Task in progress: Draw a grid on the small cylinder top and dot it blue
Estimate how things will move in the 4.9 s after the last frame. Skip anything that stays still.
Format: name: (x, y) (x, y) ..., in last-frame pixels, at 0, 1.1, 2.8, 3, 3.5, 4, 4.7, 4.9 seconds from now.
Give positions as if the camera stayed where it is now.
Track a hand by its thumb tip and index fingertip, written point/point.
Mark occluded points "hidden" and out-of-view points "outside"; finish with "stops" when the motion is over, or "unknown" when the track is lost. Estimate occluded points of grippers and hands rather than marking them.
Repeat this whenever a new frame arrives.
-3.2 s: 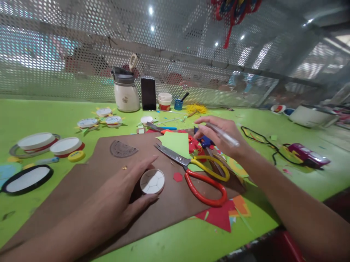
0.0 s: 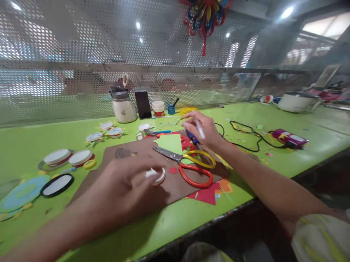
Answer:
clear plastic pen: (199, 128) (169, 174) (175, 175) (174, 175) (177, 174) stops
clear plastic protractor: (124, 153) (126, 158) (156, 187) (157, 187) (159, 186) stops
left hand: (153, 170)/(158, 169) (131, 163)/(133, 153) (140, 188)/(150, 179) (144, 185)/(151, 181) (143, 188)/(152, 181) (142, 188)/(156, 179) unknown
right hand: (183, 126)/(182, 121) (158, 194)/(149, 169) (163, 186)/(155, 167) (162, 189)/(154, 167) (168, 185)/(154, 171) (168, 184)/(155, 170) (167, 182)/(156, 168) (167, 181)/(156, 168)

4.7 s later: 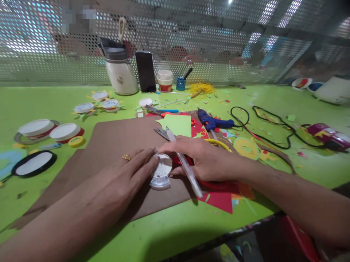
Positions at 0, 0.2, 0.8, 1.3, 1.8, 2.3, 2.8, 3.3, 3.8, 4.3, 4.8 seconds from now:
clear plastic protractor: (159, 177) (160, 177) (159, 175) (158, 175) (156, 173) (154, 174) stops

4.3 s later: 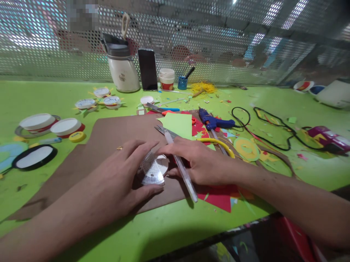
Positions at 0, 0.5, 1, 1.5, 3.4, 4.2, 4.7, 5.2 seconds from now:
clear plastic pen: (181, 166) (181, 166) (180, 167) (180, 167) (170, 166) (198, 144) (203, 144) (199, 147)
clear plastic protractor: (151, 172) (151, 172) (151, 173) (151, 173) (141, 175) (149, 177) stops
left hand: (160, 182)/(158, 150) (159, 181)/(156, 151) (159, 183)/(154, 155) (159, 187)/(153, 161) (150, 183)/(149, 155) (159, 189)/(150, 152) (158, 188)/(150, 154) (158, 187)/(150, 156)
right hand: (165, 175)/(154, 157) (165, 174)/(155, 159) (164, 175)/(156, 159) (163, 179)/(152, 159) (153, 188)/(146, 158) (169, 141)/(159, 133) (174, 142)/(168, 143) (171, 147)/(166, 150)

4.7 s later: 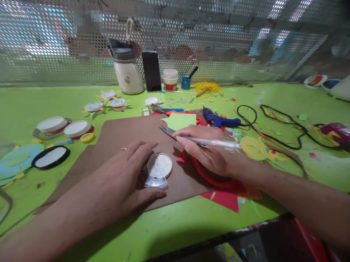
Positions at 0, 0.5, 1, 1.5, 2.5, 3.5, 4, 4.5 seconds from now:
clear plastic pen: (208, 143) (204, 146) (204, 137) (198, 140) (200, 139) (196, 139) (194, 141) (189, 142)
left hand: (165, 187)/(156, 153) (165, 186)/(155, 155) (161, 187)/(156, 153) (158, 187)/(153, 147) (163, 186)/(161, 144) (162, 186)/(161, 147) (162, 189)/(158, 148) (162, 186)/(159, 158)
right hand: (179, 141)/(173, 142) (176, 146)/(171, 149) (174, 149)/(181, 152) (175, 145)/(174, 148) (175, 143)/(180, 152) (172, 149)/(179, 153) (167, 150)/(173, 157) (163, 152)/(168, 158)

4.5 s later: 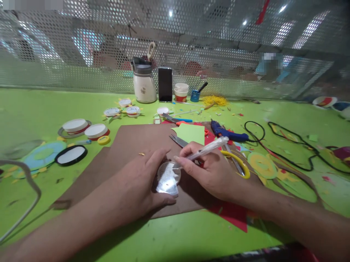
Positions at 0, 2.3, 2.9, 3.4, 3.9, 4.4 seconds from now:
clear plastic pen: (201, 152) (202, 153) (201, 155) (203, 155) (205, 157) (205, 158)
right hand: (176, 159)/(179, 165) (174, 160)/(178, 167) (174, 161)/(178, 168) (175, 164)/(181, 172) (176, 165)/(183, 174) (176, 166)/(183, 174)

